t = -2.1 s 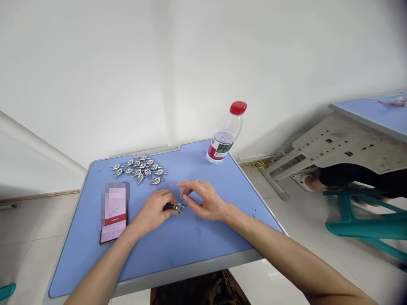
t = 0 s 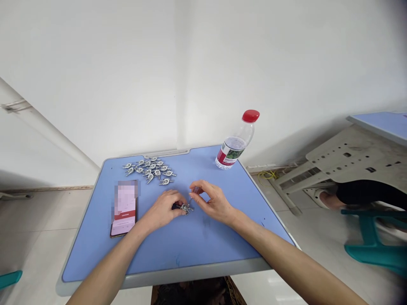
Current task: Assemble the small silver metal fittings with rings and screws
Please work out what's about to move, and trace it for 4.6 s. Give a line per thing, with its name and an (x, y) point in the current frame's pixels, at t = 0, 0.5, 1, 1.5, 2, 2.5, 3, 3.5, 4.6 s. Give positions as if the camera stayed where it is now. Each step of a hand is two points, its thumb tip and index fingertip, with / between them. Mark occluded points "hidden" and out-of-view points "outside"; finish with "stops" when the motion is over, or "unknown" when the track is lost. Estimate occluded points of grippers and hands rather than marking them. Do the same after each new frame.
small thin screwdriver: (190, 198) (190, 191) (194, 185) (197, 195) (193, 197) (191, 197) (190, 197) (191, 199) (191, 203)
left hand: (185, 211)/(186, 208) (182, 209)/(186, 203) (165, 189)/(173, 185) (185, 212)/(188, 204) (185, 209)/(187, 206) (186, 208)/(189, 205) (187, 208)/(189, 206) (186, 210)/(187, 207) (186, 211)/(187, 209)
right hand: (191, 194)/(190, 190) (191, 187)/(191, 181) (196, 178)/(196, 175) (199, 187)/(196, 183) (195, 193)/(191, 189) (192, 194)/(186, 187) (195, 193)/(185, 186) (194, 194)/(186, 188) (195, 197)/(185, 193)

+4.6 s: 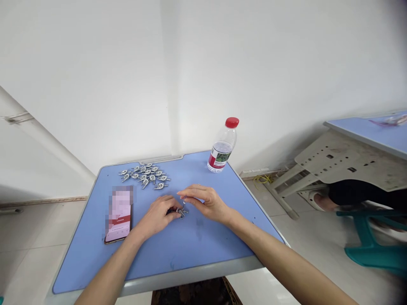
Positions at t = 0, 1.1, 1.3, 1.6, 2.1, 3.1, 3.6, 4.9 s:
right hand: (187, 197)/(178, 194) (186, 198)/(177, 192) (189, 197)/(177, 191) (188, 197)/(177, 191) (184, 199)/(183, 200) (187, 194)/(188, 196) (186, 195)/(188, 197) (185, 198)/(183, 202)

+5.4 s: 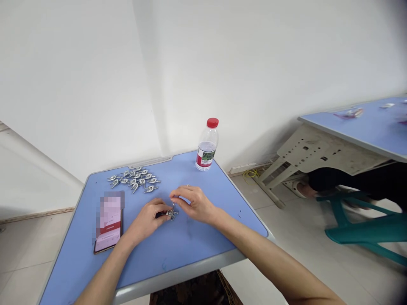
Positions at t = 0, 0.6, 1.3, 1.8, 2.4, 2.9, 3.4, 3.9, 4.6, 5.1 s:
small silver metal fitting: (172, 215) (172, 215) (168, 207) (166, 200) (166, 200) (166, 200) (165, 206) (164, 205) (168, 206) (169, 206)
small thin screwdriver: (173, 204) (173, 206) (178, 193) (178, 192) (178, 187) (176, 191) (178, 190) (175, 198) (172, 197) (171, 197)
left hand: (170, 215)/(175, 211) (169, 215)/(174, 214) (166, 207)/(169, 204) (149, 196)/(155, 186) (144, 195)/(145, 184) (150, 200)/(154, 189) (162, 209)/(166, 204) (164, 205)/(166, 203) (168, 208)/(170, 207) (167, 208)/(171, 205)
right hand: (174, 198)/(171, 201) (172, 201)/(169, 204) (176, 185)/(174, 184) (175, 184)/(174, 183) (173, 187)/(172, 186) (171, 191)/(170, 190) (173, 190)/(173, 188) (175, 189)/(174, 188) (173, 193)/(170, 191) (173, 193)/(167, 189)

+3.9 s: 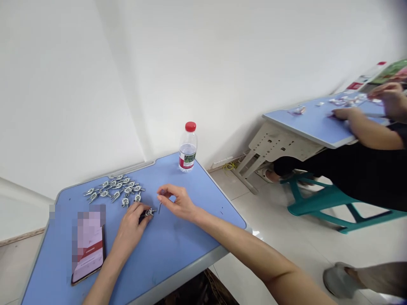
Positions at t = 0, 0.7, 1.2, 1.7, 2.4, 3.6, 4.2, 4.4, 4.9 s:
small silver metal fitting: (149, 213) (154, 214) (155, 214) (155, 215) (154, 214) (155, 216) (156, 213) (157, 214) (150, 197)
small thin screwdriver: (160, 205) (156, 205) (156, 205) (155, 206) (154, 206) (159, 200) (161, 192) stops
left hand: (150, 213)/(152, 210) (154, 216)/(156, 213) (153, 215)/(157, 211) (153, 215)/(156, 213) (153, 216)/(157, 214) (153, 218)/(156, 216) (150, 212)/(151, 203) (156, 216)/(161, 210) (146, 207)/(151, 195)
right hand: (159, 196)/(158, 194) (158, 200)/(154, 199) (157, 201)/(151, 197) (157, 201)/(147, 199) (157, 202)/(146, 201) (162, 189)/(158, 187) (163, 184)/(160, 181) stops

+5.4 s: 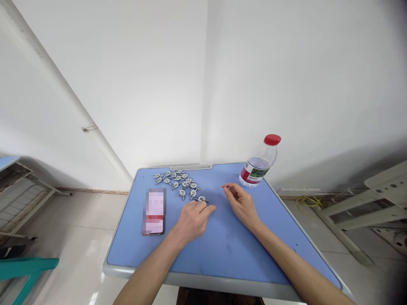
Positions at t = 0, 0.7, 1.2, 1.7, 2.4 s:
left hand: (206, 211)/(215, 208) (216, 223)/(223, 221) (223, 235)/(227, 235) (223, 233)/(224, 236) (221, 230)/(222, 230)
right hand: (225, 188)/(223, 188) (220, 192)/(216, 191) (180, 172)/(163, 170) (174, 180)/(159, 183) (193, 173)/(176, 170)

